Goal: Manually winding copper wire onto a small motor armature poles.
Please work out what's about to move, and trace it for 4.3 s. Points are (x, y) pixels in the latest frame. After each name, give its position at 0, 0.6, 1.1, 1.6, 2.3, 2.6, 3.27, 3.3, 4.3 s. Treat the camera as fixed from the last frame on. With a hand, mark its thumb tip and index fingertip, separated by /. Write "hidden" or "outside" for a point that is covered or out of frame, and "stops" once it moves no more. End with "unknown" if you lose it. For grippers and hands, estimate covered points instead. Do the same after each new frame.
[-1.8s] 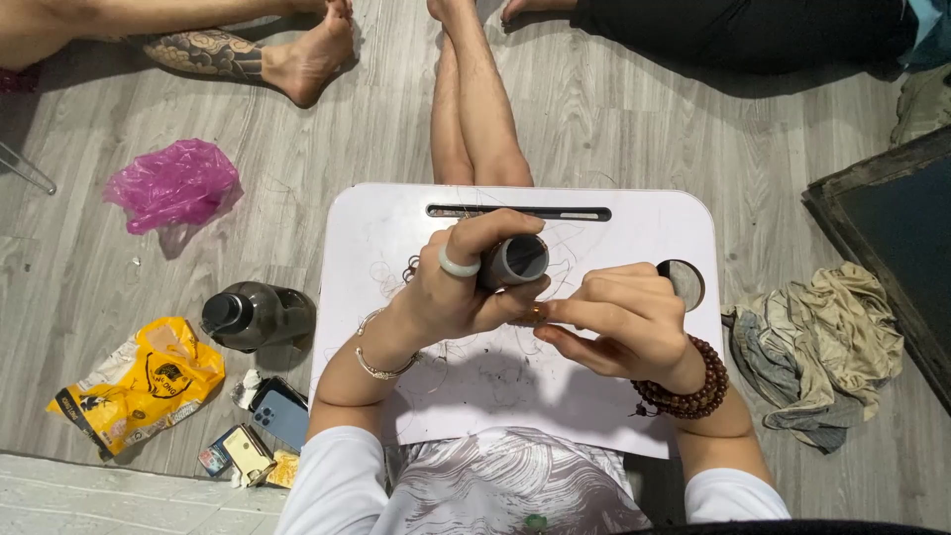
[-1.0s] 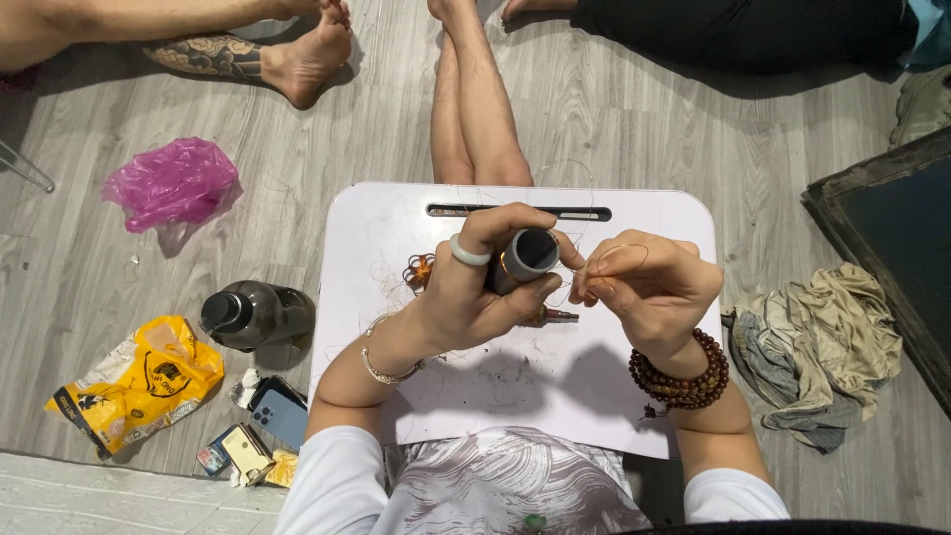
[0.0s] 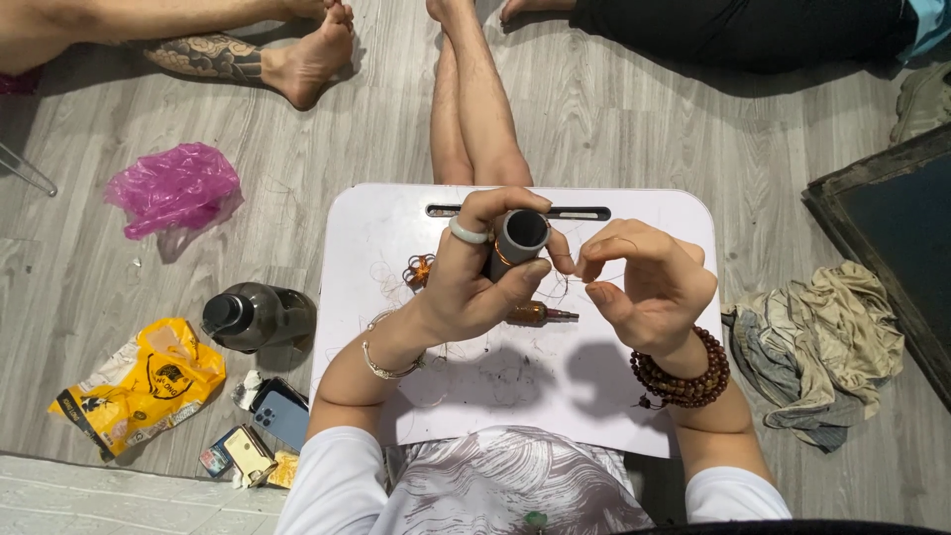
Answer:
gray plastic pipe: (516, 245) (524, 234) (554, 227) (539, 235) (560, 218) (549, 231) (535, 224) (534, 224) (545, 232)
thin copper wire: (575, 276) (568, 252) (577, 250) (584, 234) (579, 241) (579, 247) (568, 248) (566, 248) (570, 259)
left hand: (548, 259)/(547, 199) (550, 252)/(548, 194) (569, 248)/(574, 181) (568, 260)/(580, 187) (559, 235)/(579, 174) (573, 253)/(585, 183) (567, 246)/(575, 174) (565, 247)/(574, 174) (564, 253)/(564, 175)
right hand: (579, 278)/(589, 253) (638, 236)/(623, 214) (575, 258)/(580, 265) (584, 226)/(584, 238) (580, 235)/(580, 228) (573, 244)/(573, 237) (571, 247)/(569, 240) (571, 248)/(570, 243) (561, 261)/(572, 255)

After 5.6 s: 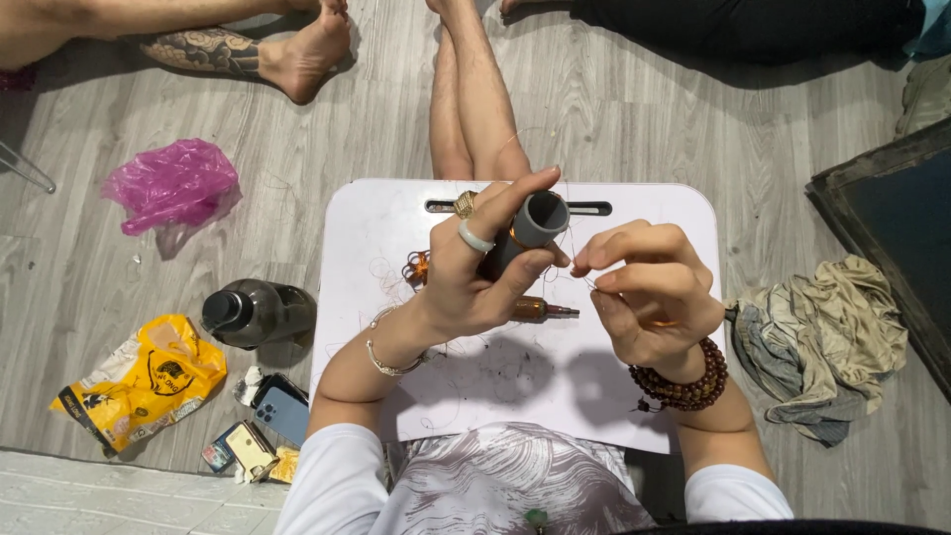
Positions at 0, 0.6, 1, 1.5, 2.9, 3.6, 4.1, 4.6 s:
gray plastic pipe: (528, 229) (554, 243) (561, 230) (552, 228) (542, 230) (553, 230) stops
thin copper wire: (582, 278) (573, 266) (578, 251) (578, 247) (561, 257) (556, 281) (571, 286) (598, 269)
left hand: (544, 246)/(547, 169) (567, 274)/(576, 196) (568, 252)/(590, 181) (558, 241)/(583, 181) (547, 242)/(576, 181) (565, 249)/(584, 180) (567, 249)/(588, 184) (562, 256)/(586, 189)
right hand: (597, 283)/(607, 282) (574, 260)/(578, 260) (574, 247)/(583, 247) (583, 257)/(591, 249) (576, 255)/(574, 264) (569, 271)/(558, 270) (578, 273)/(577, 282) (636, 269)/(639, 263)

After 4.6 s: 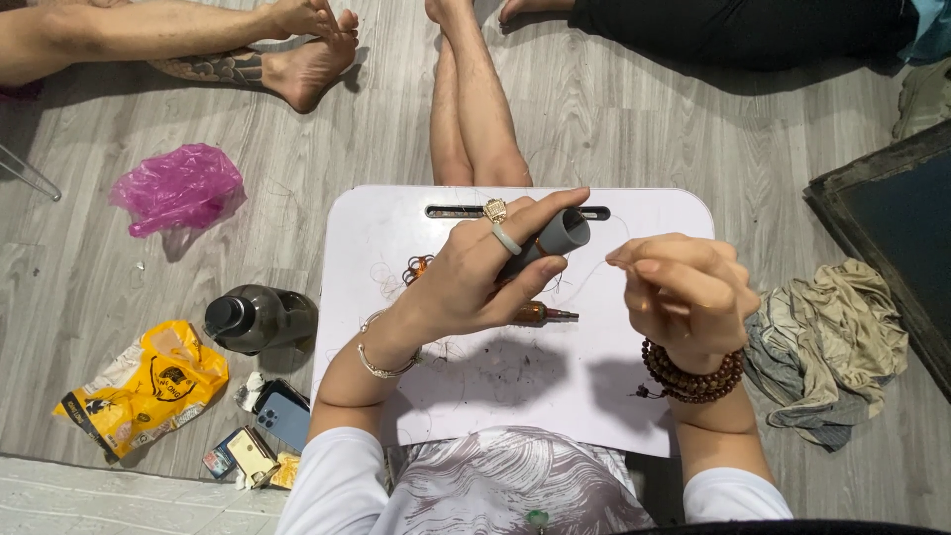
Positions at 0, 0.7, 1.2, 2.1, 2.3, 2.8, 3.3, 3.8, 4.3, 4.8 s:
gray plastic pipe: (550, 239) (512, 225) (536, 230) (544, 228) (549, 236) (551, 236) (535, 229) (520, 221) (518, 217) (509, 220)
thin copper wire: (594, 270) (565, 246) (569, 244) (572, 242) (573, 251) (567, 270) (561, 264) (556, 249) (572, 244) (556, 254)
left hand: (559, 258)/(582, 192) (527, 247)/(539, 177) (548, 250)/(555, 182) (559, 249)/(559, 184) (564, 255)/(570, 190) (564, 256)/(574, 194) (553, 249)/(559, 184) (544, 229)/(540, 166) (527, 229)/(537, 173) (522, 230)/(536, 172)
right hand: (632, 270)/(635, 264) (642, 191)/(646, 194) (557, 263)/(551, 211) (583, 241)/(572, 230) (579, 249)/(574, 238) (576, 273)/(577, 264) (588, 250)/(607, 217) (566, 259)/(564, 258) (586, 242)/(586, 239) (593, 264)/(593, 247)

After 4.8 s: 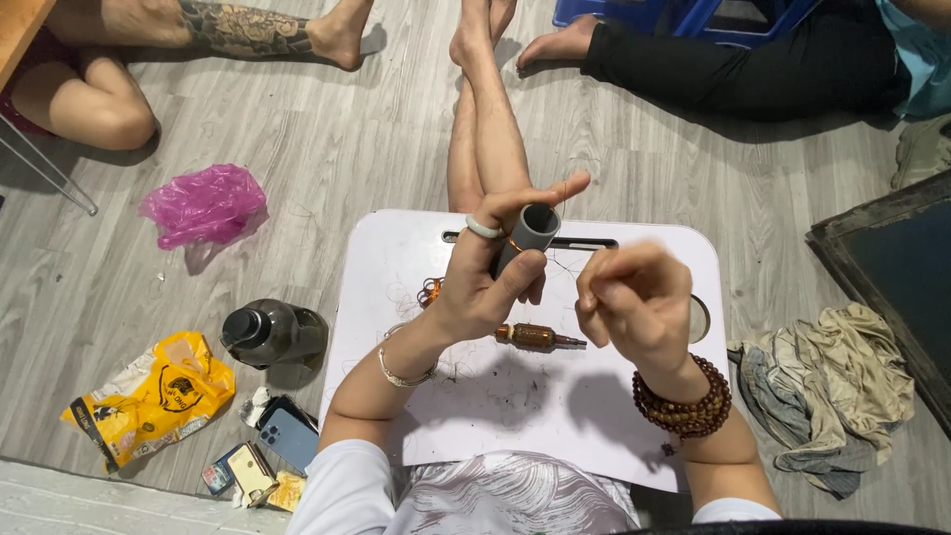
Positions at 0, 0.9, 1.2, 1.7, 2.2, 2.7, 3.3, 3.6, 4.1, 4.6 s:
gray plastic pipe: (528, 238) (522, 243) (522, 247) (528, 251) (536, 254) (530, 234) (513, 226) (536, 238) (547, 253) (514, 244)
thin copper wire: (568, 273) (571, 284) (571, 284) (570, 280) (590, 248) (577, 279) (542, 280) (567, 270) (604, 228) (581, 224)
left hand: (539, 248)/(553, 195) (543, 254)/(549, 197) (547, 260)/(548, 198) (556, 267)/(554, 202) (563, 270)/(565, 215) (546, 243)/(555, 192) (531, 232)/(531, 176) (556, 251)/(561, 188) (552, 269)/(580, 220) (527, 268)/(554, 225)
right hand: (602, 285)/(604, 268) (582, 300)/(590, 291) (594, 299)/(615, 299) (612, 269)/(573, 283) (597, 244)/(601, 234) (603, 319)/(587, 331) (558, 303)/(573, 273) (581, 294)/(575, 274) (625, 227)/(609, 226) (613, 215)/(596, 217)

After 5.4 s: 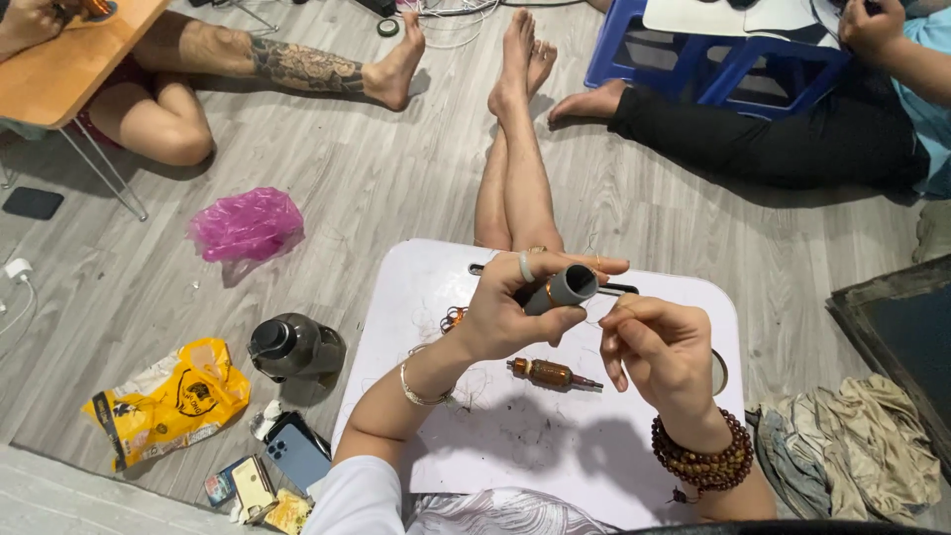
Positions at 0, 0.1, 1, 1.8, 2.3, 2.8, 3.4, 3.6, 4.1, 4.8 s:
gray plastic pipe: (562, 291) (563, 287) (560, 282) (555, 284) (554, 280) (559, 272) (552, 271) (550, 264) (543, 263) (532, 249)
thin copper wire: (597, 320) (602, 314) (598, 319) (590, 313) (603, 292) (597, 327) (598, 312) (603, 313) (568, 316) (572, 314)
left hand: (585, 309)/(598, 278) (585, 307)/(599, 273) (594, 298)/(596, 254) (586, 291)/(581, 253) (582, 284)/(581, 246) (582, 276)/(585, 235) (577, 285)/(583, 238) (572, 284)/(577, 233) (573, 273)/(573, 226) (558, 262)/(555, 226)
right hand: (625, 323)/(608, 326) (632, 320)/(612, 322) (647, 351)/(616, 365) (600, 312)/(598, 331) (611, 296)/(609, 296) (619, 360)/(608, 364) (624, 329)/(607, 306) (646, 324)/(629, 277) (589, 325)/(576, 326) (595, 317)/(612, 329)

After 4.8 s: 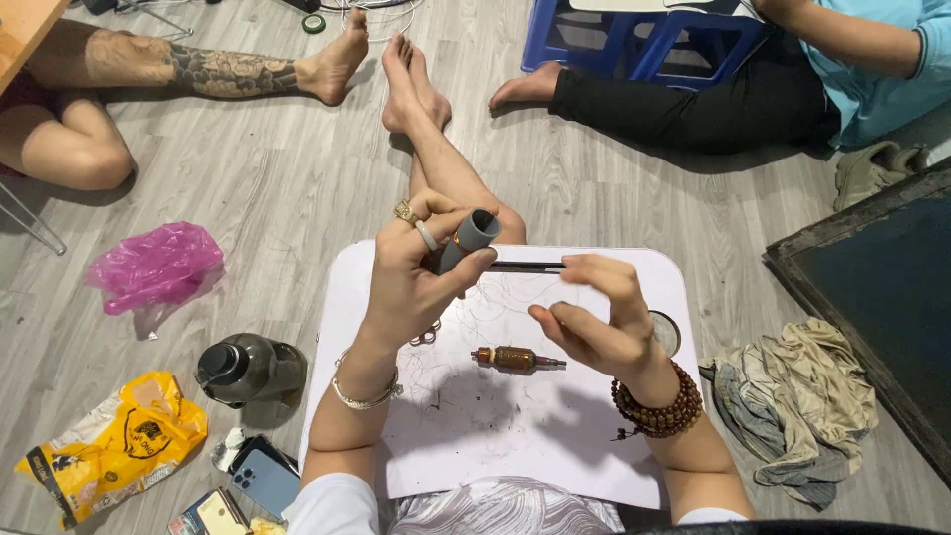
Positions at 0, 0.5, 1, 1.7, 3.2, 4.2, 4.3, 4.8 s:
gray plastic pipe: (467, 241) (467, 240) (463, 222) (487, 245) (499, 244) (510, 262) (508, 258) (524, 244)
thin copper wire: (516, 302) (525, 267) (544, 249) (563, 247) (566, 251) (577, 253) (578, 250) (581, 245)
left hand: (494, 250)/(488, 214) (498, 255)/(491, 213) (475, 238)/(475, 180) (478, 258)/(520, 212) (498, 258)/(522, 214) (524, 290)/(537, 240) (527, 285)/(537, 233) (510, 243)/(545, 207)
right hand: (538, 301)/(556, 312) (547, 263)/(565, 260) (580, 264)/(578, 253) (596, 243)/(595, 242) (594, 248)/(591, 249) (600, 241)/(601, 246) (605, 237)/(604, 241) (596, 237)/(596, 238)

